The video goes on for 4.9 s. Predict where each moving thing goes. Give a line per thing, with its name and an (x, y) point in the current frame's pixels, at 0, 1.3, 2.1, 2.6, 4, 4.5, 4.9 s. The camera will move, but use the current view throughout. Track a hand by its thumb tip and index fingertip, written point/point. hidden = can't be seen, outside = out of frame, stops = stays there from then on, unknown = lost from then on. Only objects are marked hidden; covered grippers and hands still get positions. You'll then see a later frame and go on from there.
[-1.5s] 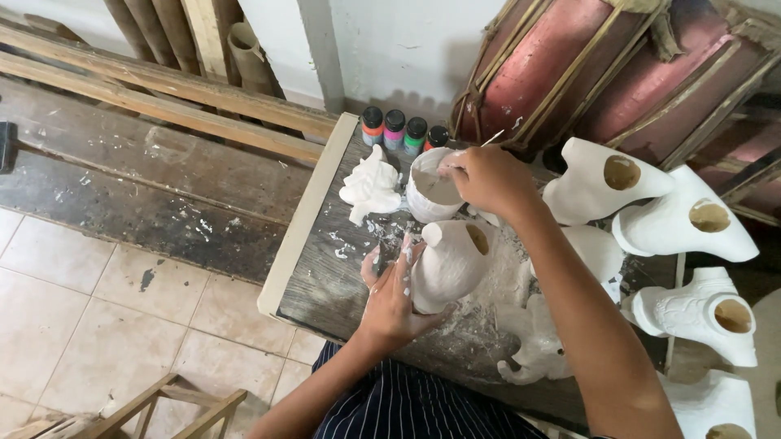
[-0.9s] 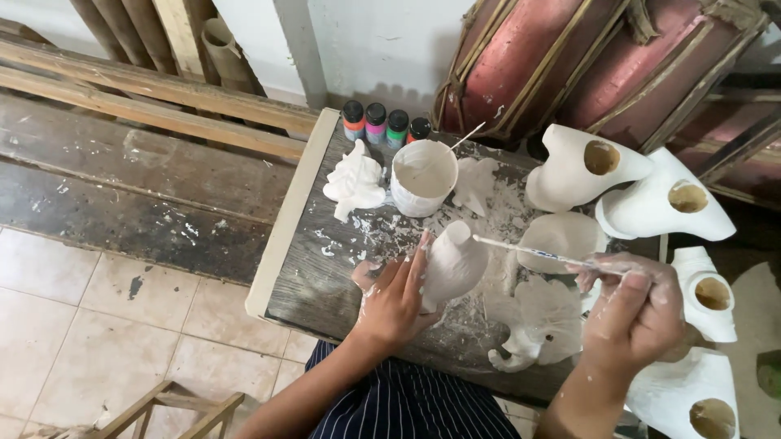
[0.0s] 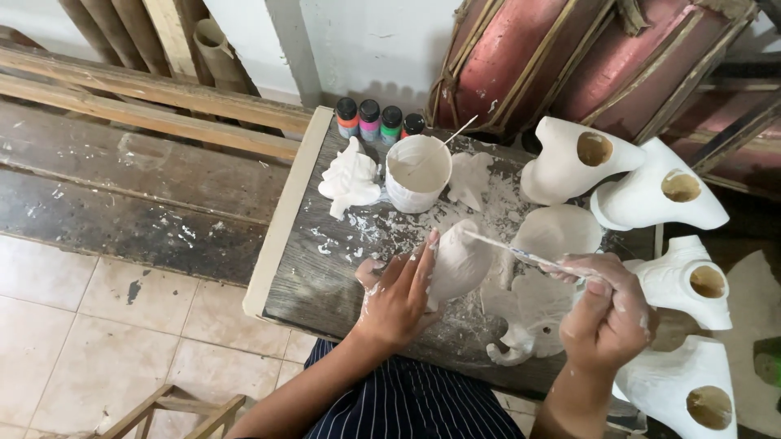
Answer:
thin paintbrush: (532, 257) (541, 268) (555, 268) (529, 275) (528, 282) (494, 289) (501, 285)
left hand: (441, 315)/(430, 244) (449, 312)/(424, 249) (446, 321)/(428, 246) (438, 264)/(450, 240) stops
right hand: (600, 276)/(581, 264) (627, 292)/(602, 281) (643, 290)/(617, 283) (606, 294)/(580, 289) (600, 314)/(576, 295) (535, 330)/(514, 317) (540, 331)/(518, 319)

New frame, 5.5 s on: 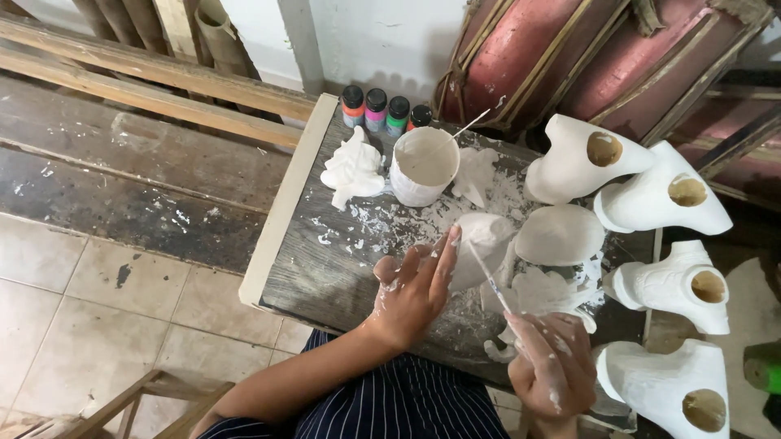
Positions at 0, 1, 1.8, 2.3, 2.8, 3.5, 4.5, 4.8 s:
thin paintbrush: (499, 294) (507, 290) (515, 285) (508, 287) (514, 290) (536, 299) (509, 290) (502, 299)
left hand: (437, 261)/(453, 232) (437, 274)/(451, 236) (433, 269)/(451, 236) (439, 280)/(447, 243) (432, 282)/(448, 240) (458, 301)/(431, 238) (449, 302)/(426, 236) (449, 295)/(426, 237)
right hand: (527, 337)/(515, 320) (546, 331)/(532, 325) (561, 330)/(533, 314) (551, 328)/(533, 311) (557, 331)/(542, 314) (598, 329)/(573, 319) (552, 317)/(534, 305) (538, 321)/(522, 310)

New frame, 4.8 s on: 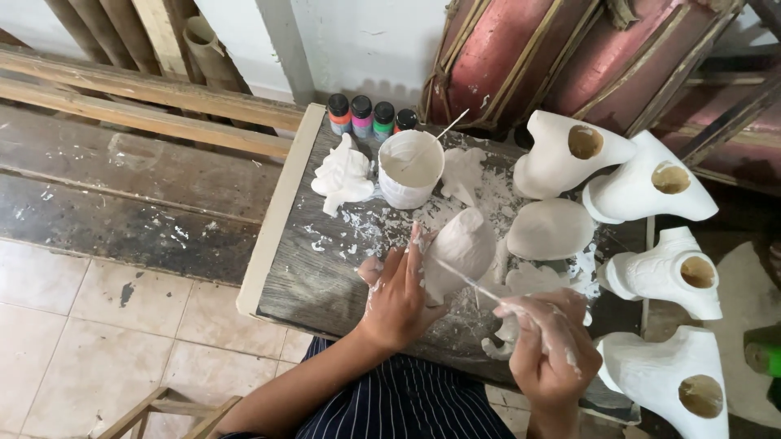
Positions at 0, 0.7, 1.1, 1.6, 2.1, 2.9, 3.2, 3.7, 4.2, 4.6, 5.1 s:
white puppet torso: (460, 254) (459, 254) (455, 245) (457, 244) (457, 257) (456, 244) (444, 238) (436, 246) (424, 263) (424, 260) (411, 240)
thin paintbrush: (488, 293) (476, 297) (623, 297) (562, 304) (538, 313) (631, 306) (628, 309) (609, 322) (619, 342) (615, 323) (470, 134)
left hand: (442, 293)/(413, 236) (459, 299)/(409, 230) (452, 313)/(405, 235) (449, 301)/(383, 218) (434, 306)/(411, 214) (448, 292)/(392, 232) (441, 288)/(397, 223) (442, 292)/(374, 220) (439, 301)/(381, 238) (435, 296)/(393, 252) (410, 319)/(351, 255)
right hand: (524, 311)/(508, 302) (516, 310)/(498, 302) (715, 333)/(672, 334) (652, 334)/(635, 326) (631, 329)/(602, 324) (726, 357)/(682, 354) (721, 362)/(683, 360) (704, 373)/(665, 367) (708, 384)/(663, 386) (706, 364)/(665, 357) (503, 120)/(490, 123)

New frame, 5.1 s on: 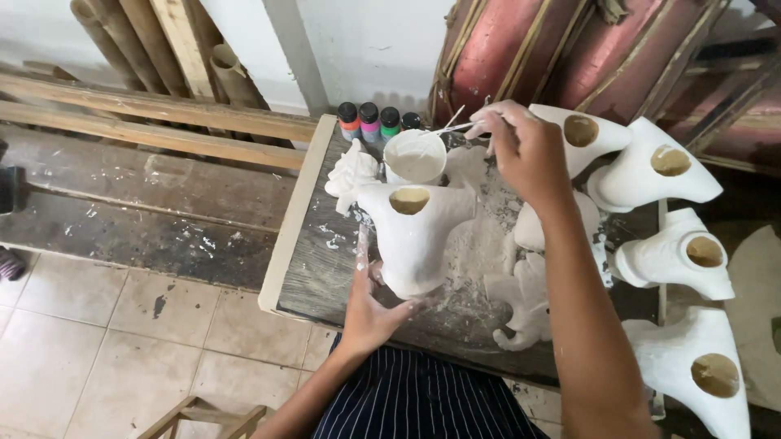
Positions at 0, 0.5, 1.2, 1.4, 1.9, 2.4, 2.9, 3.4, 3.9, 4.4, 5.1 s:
white puppet torso: (412, 234) (398, 221) (412, 222) (427, 224) (443, 228) (441, 226) (445, 228) (446, 224) (447, 223) (448, 226) (456, 224)
thin paintbrush: (456, 127) (502, 144) (573, 172) (540, 229) (533, 221) (526, 242) (529, 242) (535, 222) (530, 237) (533, 239) (549, 234)
left hand: (414, 309)/(357, 251) (407, 296)/(369, 255) (422, 301)/(364, 218) (430, 300)/(376, 221) (443, 307)/(398, 217) (438, 304)/(397, 216) (445, 309)/(399, 216) (447, 309)/(399, 212) stops
right hand: (486, 111)/(476, 116) (420, 145)/(416, 152) (661, 176)/(639, 180) (632, 227)/(613, 236) (623, 222)/(593, 232) (607, 228)/(578, 240) (616, 233)/(586, 242) (627, 233)/(597, 236) (626, 247)/(600, 250) (626, 250)/(601, 254) (635, 246)/(612, 246)

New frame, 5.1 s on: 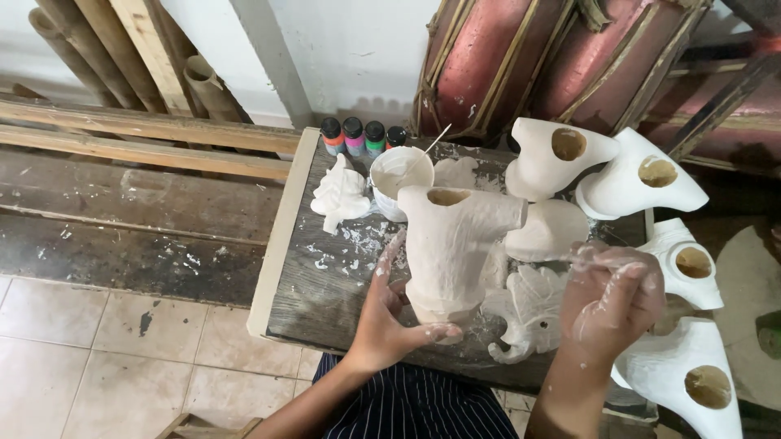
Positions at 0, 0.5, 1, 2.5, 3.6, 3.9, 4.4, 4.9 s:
white puppet torso: (451, 248) (455, 246) (459, 247) (451, 219) (453, 189) (465, 184) stops
thin paintbrush: (545, 255) (562, 246) (552, 258) (541, 255) (593, 242) (594, 238) (592, 235) (553, 258)
left hand: (449, 333)/(398, 237) (458, 333)/(386, 236) (462, 331)/(383, 234) (456, 300)/(404, 214) (466, 280)/(391, 191) (479, 273)/(404, 181) (472, 266)/(395, 189) (477, 275)/(385, 198)
right hand: (633, 268)/(610, 266) (652, 258)/(623, 264) (649, 256)/(615, 265) (633, 231)/(599, 244) (684, 240)/(649, 256) (700, 234)/(659, 249) (691, 235)/(643, 255) (653, 251)/(610, 274)

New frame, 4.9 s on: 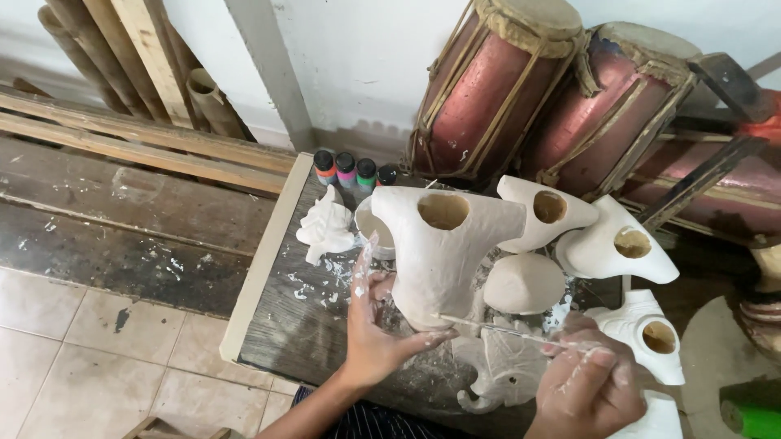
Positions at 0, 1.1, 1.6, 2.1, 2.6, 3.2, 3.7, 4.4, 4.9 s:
white puppet torso: (439, 250) (322, 296) (308, 280) (314, 276) (309, 278) stops
thin paintbrush: (516, 334) (514, 345) (476, 357) (470, 366) (478, 377) (531, 354) (555, 361) (530, 341) (545, 360)
left hand: (443, 338)/(362, 249) (347, 337)/(312, 303) (338, 311)/(301, 277) (336, 311)/(293, 269) (334, 319)/(280, 282) (357, 362)/(347, 350) (436, 337)/(430, 320) (432, 333)/(434, 318) (437, 341)/(444, 324)
right hand: (608, 345)/(568, 358) (589, 384)/(555, 389) (542, 397)/(513, 406) (532, 409)/(506, 406) (533, 420)/(507, 424) (566, 408)/(555, 391) (595, 416)/(585, 386) (580, 397)/(566, 372) (586, 419)/(569, 390)

